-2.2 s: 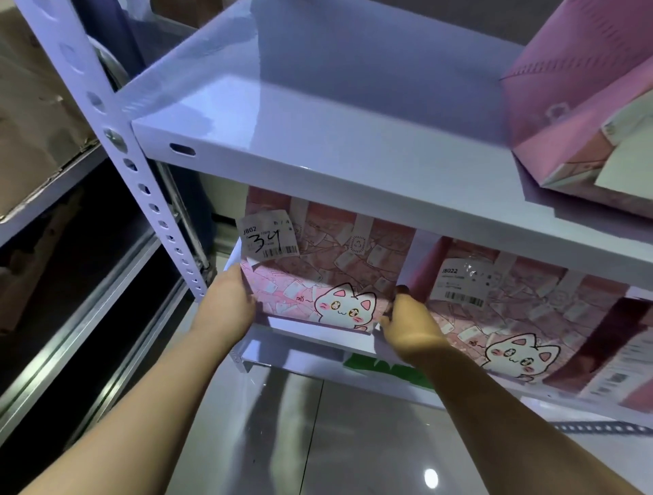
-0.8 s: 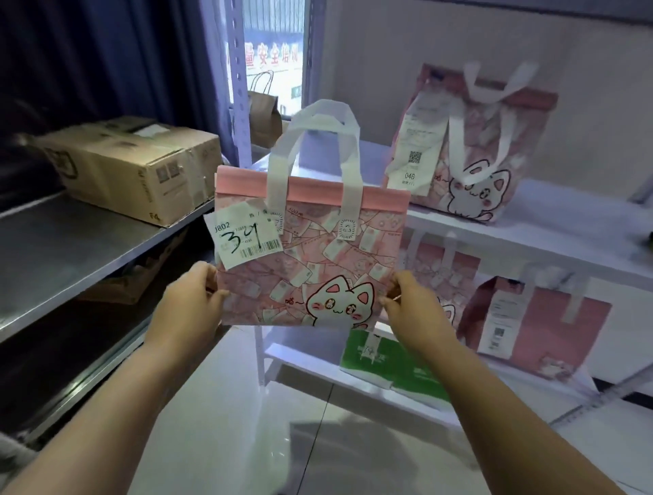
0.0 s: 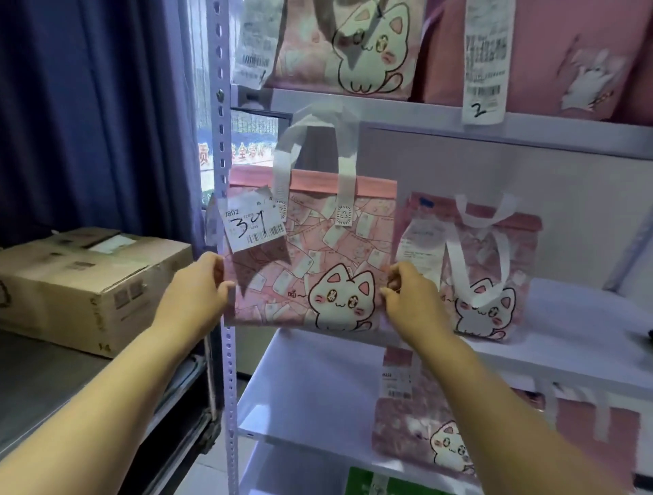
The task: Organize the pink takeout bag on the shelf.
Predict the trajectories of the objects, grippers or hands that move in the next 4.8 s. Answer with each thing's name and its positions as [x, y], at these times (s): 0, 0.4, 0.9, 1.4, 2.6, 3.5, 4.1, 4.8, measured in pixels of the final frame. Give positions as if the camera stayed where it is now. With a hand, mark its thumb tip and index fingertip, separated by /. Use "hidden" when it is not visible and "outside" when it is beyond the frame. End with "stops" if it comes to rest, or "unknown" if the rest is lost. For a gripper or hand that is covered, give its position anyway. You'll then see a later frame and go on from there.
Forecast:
pink cat-print bag labeled 39: [309, 252] [320, 249] [324, 244] [323, 243] [323, 243] [323, 243] [323, 243] [330, 247]
pink cat-print bag with receipt 046: [467, 267] [467, 267] [467, 267] [467, 267] [465, 274] [606, 301] [618, 301] [618, 301]
left hand: [231, 282]/[228, 273] [252, 264]/[248, 263] [263, 258]/[261, 250] [306, 266]/[303, 259] [432, 280]/[426, 276] [575, 306]/[568, 299] [469, 296]/[468, 297] [285, 288]/[280, 263]
right hand: [384, 286]/[385, 279] [385, 279]/[384, 274] [386, 273]/[386, 266] [422, 285]/[425, 289] [567, 301]/[562, 307] outside [578, 301]/[574, 303] [370, 284]/[376, 270]

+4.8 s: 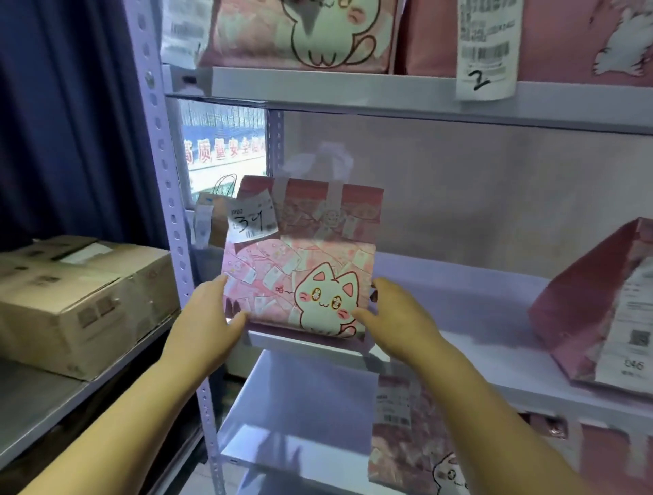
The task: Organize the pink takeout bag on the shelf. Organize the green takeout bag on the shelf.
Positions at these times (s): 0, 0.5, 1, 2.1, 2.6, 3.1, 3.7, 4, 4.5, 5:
pink cat-print bag labeled 39: [303, 260] [302, 256] [371, 269] [503, 284] stops
left hand: [248, 313]/[244, 282] [246, 296]/[232, 279] [302, 295]/[298, 284] [401, 325]/[389, 305] [398, 424]/[394, 415] outside outside outside outside outside
right hand: [352, 305]/[360, 287] [383, 300]/[375, 297] [448, 308]/[456, 305] [583, 344]/[596, 336] [531, 467]/[543, 474] outside outside outside outside outside

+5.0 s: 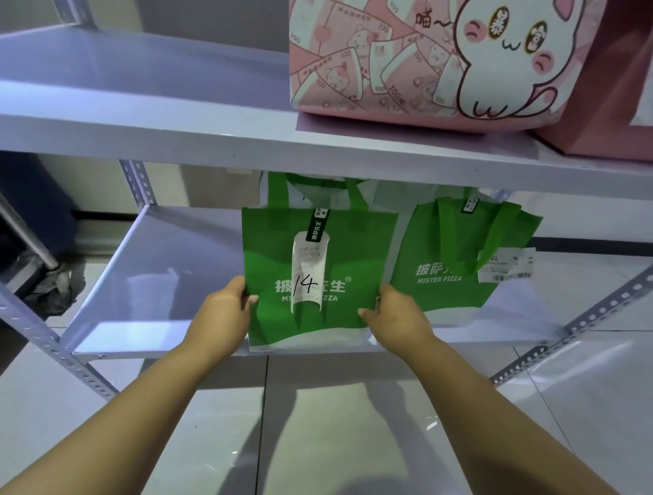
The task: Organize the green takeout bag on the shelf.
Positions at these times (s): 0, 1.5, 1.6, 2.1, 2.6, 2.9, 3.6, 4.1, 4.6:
green pizza bag labeled 14: [314, 276] hidden hidden hidden hidden hidden hidden hidden outside

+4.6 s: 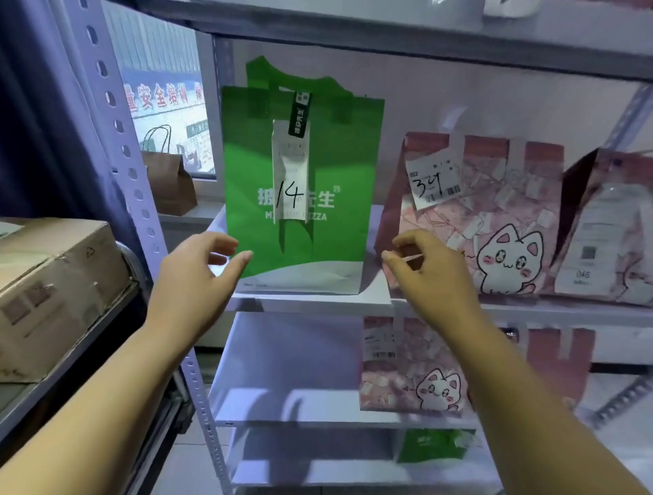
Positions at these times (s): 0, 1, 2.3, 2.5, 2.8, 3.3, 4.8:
plain pink bag with receipt 366: [551, 362] [551, 362] [605, 405] [615, 426] [558, 447] [362, 453] [292, 360]
left hand: [249, 251]/[240, 247] [479, 404]/[471, 403] [532, 427]/[532, 415] [538, 453]/[537, 437] [472, 474]/[472, 454] [284, 488]/[283, 466] [254, 407]/[241, 390]
right hand: [385, 249]/[390, 242] [589, 416]/[594, 410] outside outside [632, 479]/[624, 470] [434, 469]/[431, 463] [346, 400]/[347, 384]

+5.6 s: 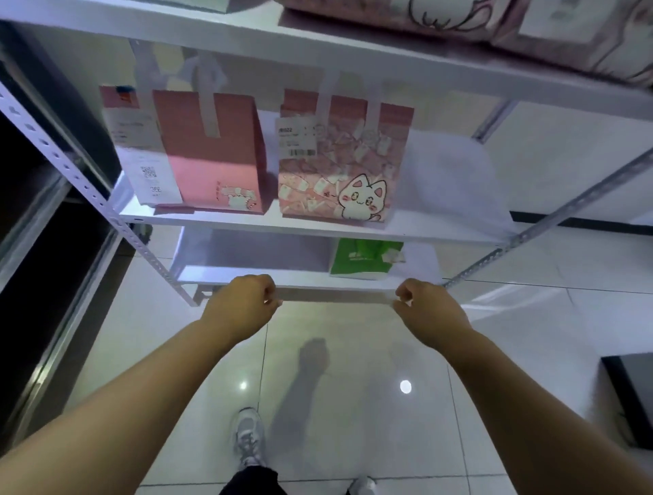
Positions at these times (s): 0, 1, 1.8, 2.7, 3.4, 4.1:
green pizza bag with barcode tag: [365, 257] [365, 257] [366, 247] [411, 313] [519, 258] [471, 196]
left hand: [281, 295]/[271, 293] [339, 298]/[337, 298] [338, 274]/[336, 266] [364, 333]/[366, 333] [435, 301]/[431, 303] [417, 237]/[412, 235]
right hand: [393, 297]/[397, 297] [398, 304]/[399, 304] [386, 279]/[384, 272] [422, 340]/[420, 335] [524, 315]/[522, 321] [493, 246]/[490, 251]

